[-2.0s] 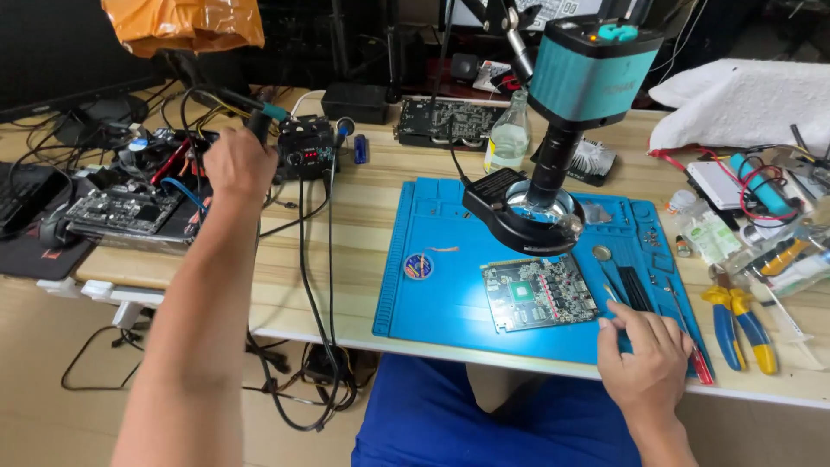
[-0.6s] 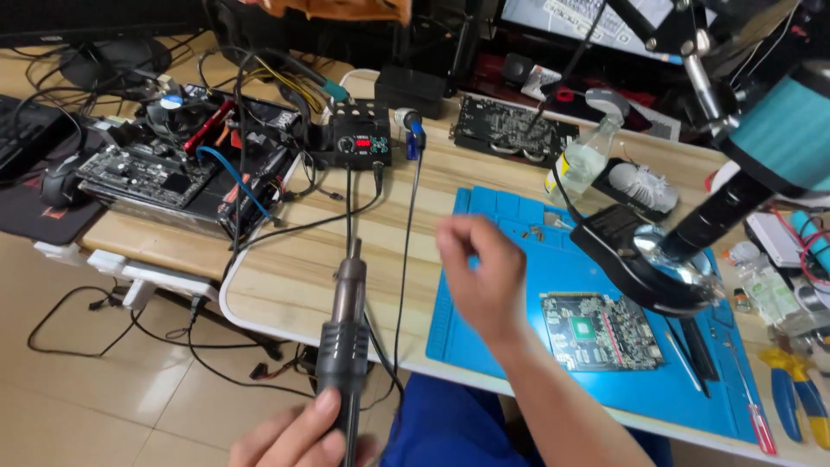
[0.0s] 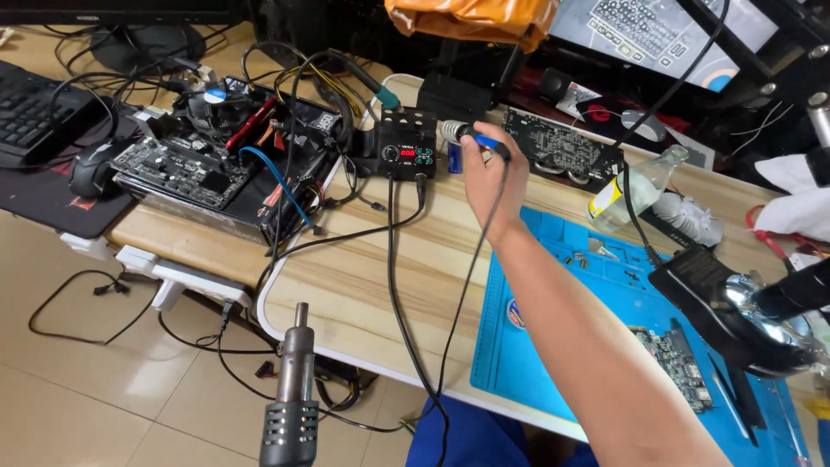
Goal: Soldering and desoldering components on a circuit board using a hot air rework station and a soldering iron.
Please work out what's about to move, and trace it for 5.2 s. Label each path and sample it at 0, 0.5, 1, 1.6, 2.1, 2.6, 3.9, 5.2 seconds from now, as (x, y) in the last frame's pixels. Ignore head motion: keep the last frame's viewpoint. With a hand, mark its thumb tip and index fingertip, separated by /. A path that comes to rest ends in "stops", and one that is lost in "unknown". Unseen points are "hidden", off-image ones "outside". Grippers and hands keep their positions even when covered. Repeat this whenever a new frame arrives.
black hot air gun: (357, 454) (326, 454) outside outside outside outside (644, 409) (644, 381)
blue-handled soldering iron: (477, 139) (622, 397) (739, 458) outside outside outside (716, 420) (703, 415)
right hand: (468, 137)/(477, 124) (616, 406)/(610, 371) (743, 465)/(727, 439) outside outside outside (721, 414)/(710, 404) (704, 416)/(695, 404)

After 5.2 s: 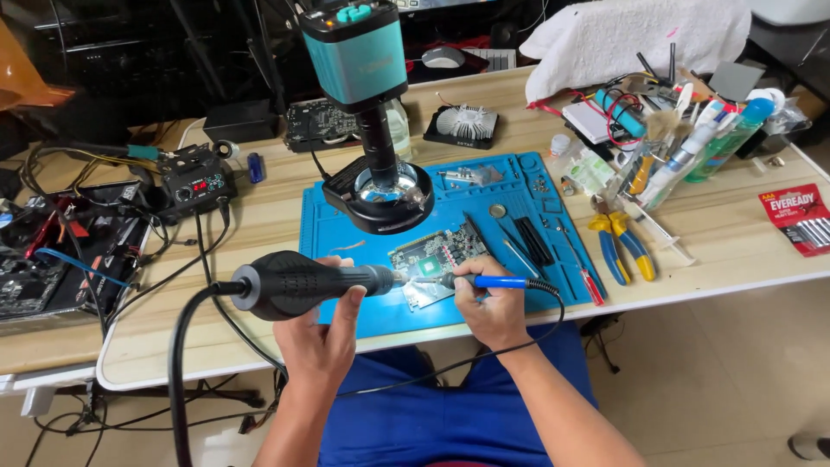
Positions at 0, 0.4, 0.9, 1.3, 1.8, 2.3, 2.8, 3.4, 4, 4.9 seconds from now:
black hot air gun: (318, 282) (324, 295) (331, 297) (324, 285) (323, 281) (326, 280) (322, 281) (319, 280) (320, 280) (327, 280)

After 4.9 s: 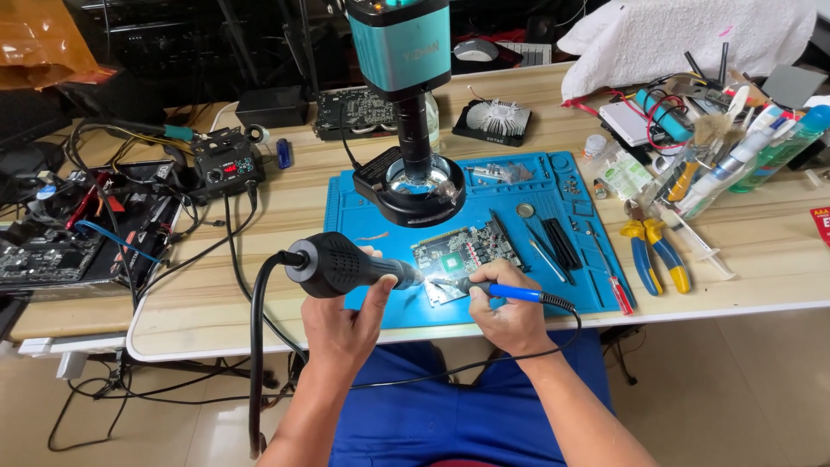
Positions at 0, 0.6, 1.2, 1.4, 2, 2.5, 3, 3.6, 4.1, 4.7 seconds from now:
left hand: (389, 280)/(370, 253) (389, 280)/(375, 257) (397, 288)/(379, 259) (401, 289)/(385, 262) (399, 287)/(381, 257) (398, 288)/(380, 258) (395, 284)/(377, 256) stops

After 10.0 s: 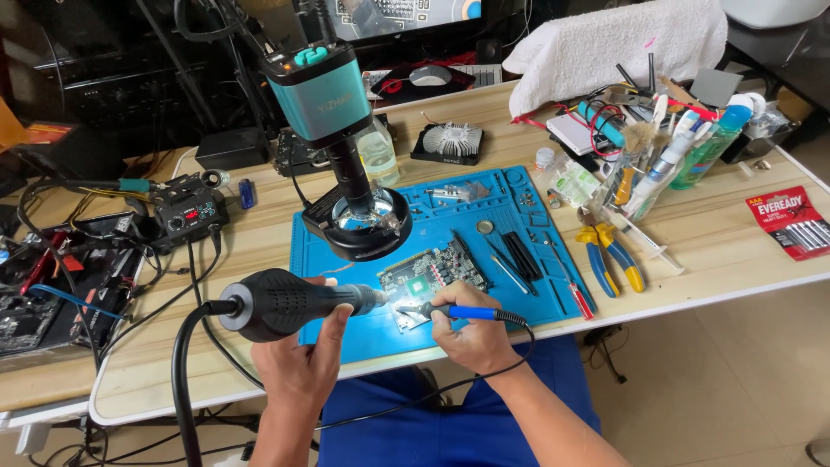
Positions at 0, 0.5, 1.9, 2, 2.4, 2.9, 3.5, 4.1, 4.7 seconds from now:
black hot air gun: (301, 302) (298, 305) (317, 298) stops
left hand: (345, 314)/(325, 287) (345, 313)/(325, 284) (356, 305)/(337, 292) stops

